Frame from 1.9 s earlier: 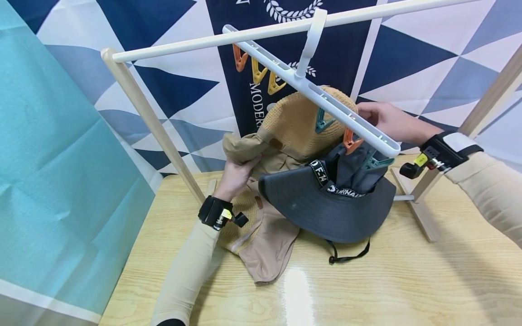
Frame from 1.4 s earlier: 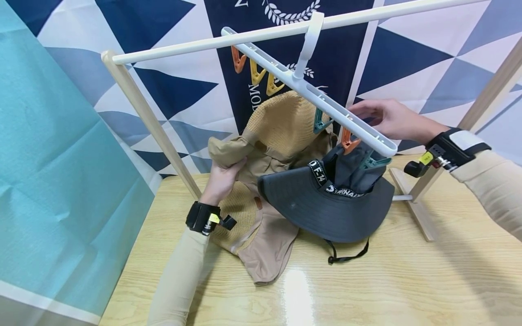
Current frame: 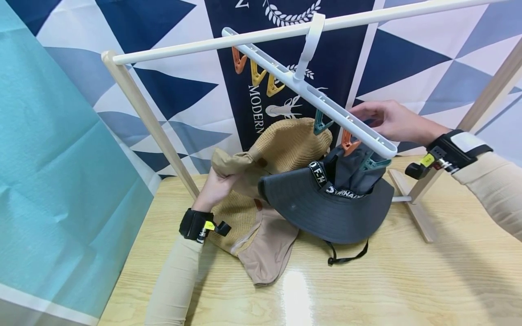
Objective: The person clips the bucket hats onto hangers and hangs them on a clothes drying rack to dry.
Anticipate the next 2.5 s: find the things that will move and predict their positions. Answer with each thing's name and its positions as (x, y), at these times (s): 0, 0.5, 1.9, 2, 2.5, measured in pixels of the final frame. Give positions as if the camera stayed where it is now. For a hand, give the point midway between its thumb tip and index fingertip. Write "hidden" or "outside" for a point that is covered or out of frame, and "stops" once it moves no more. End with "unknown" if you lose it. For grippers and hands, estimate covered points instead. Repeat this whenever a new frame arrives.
right hand: (362, 125) (363, 124) (362, 115) (358, 114) (341, 116)

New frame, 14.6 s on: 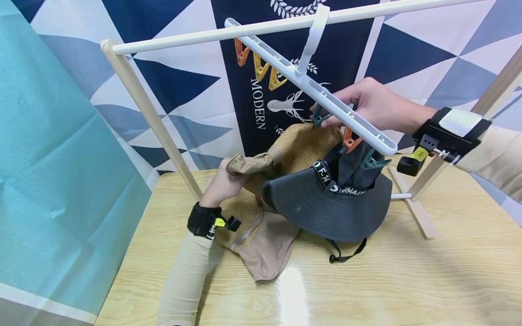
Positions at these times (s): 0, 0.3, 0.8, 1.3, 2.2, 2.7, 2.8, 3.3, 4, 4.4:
right hand: (332, 122) (332, 122) (332, 121) (350, 113) (376, 117) (384, 118) (386, 117) (392, 129) (406, 134) (413, 136)

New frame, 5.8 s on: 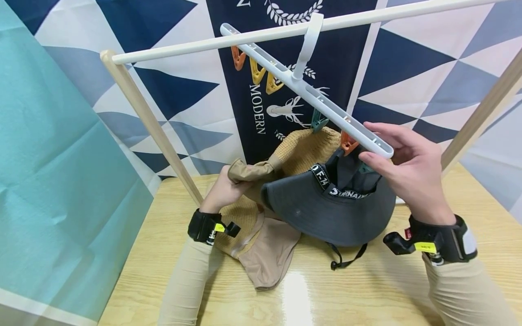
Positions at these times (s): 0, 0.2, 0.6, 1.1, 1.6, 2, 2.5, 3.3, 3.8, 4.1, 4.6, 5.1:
straw hat with khaki brim: (287, 158) (289, 158) (291, 159) (292, 160) (292, 160) (294, 161) (299, 161) (320, 160) (333, 164) (334, 164) (329, 166) (322, 164)
pale blue clip hanger: (299, 86) (297, 86) (297, 87) (298, 90) (298, 90) (298, 91) (300, 92) (318, 89) (333, 88) (335, 89) (330, 88) (326, 85)
dark gray bucket hat: (334, 197) (337, 193) (341, 194) (343, 195) (345, 193) (347, 192) (346, 193) (362, 186) (373, 185) (373, 185) (372, 186) (366, 187)
left hand: (265, 176) (266, 176) (268, 176) (269, 177) (269, 177) (270, 177) (272, 179) (283, 190) (277, 184) (274, 178) (267, 169) (257, 168)
right hand: (373, 138) (376, 133) (382, 127) (386, 127) (388, 126) (391, 122) (393, 122) (418, 117) (437, 115) (440, 115) (428, 118) (427, 119)

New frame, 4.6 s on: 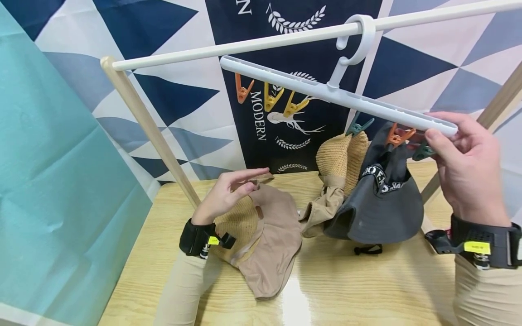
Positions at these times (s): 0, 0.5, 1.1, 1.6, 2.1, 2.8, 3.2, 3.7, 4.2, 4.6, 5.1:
straw hat with khaki brim: (334, 173) (327, 171) (322, 171) stops
dark gray bucket hat: (379, 192) (373, 193) (364, 204) stops
straw hat with pinkish-beige brim: (256, 232) (256, 232) (256, 232) (256, 232) (256, 232) (256, 232) (256, 232) (258, 235) (261, 234) (264, 232) (271, 235)
left hand: (272, 177) (261, 176) (242, 196) (224, 203) (213, 205) (210, 207) (211, 209) (216, 216) (220, 217) (224, 215) (239, 220)
right hand: (434, 123) (432, 124) (447, 120) (449, 120) (445, 120) (446, 121) (445, 120) (447, 121) (443, 122) stops

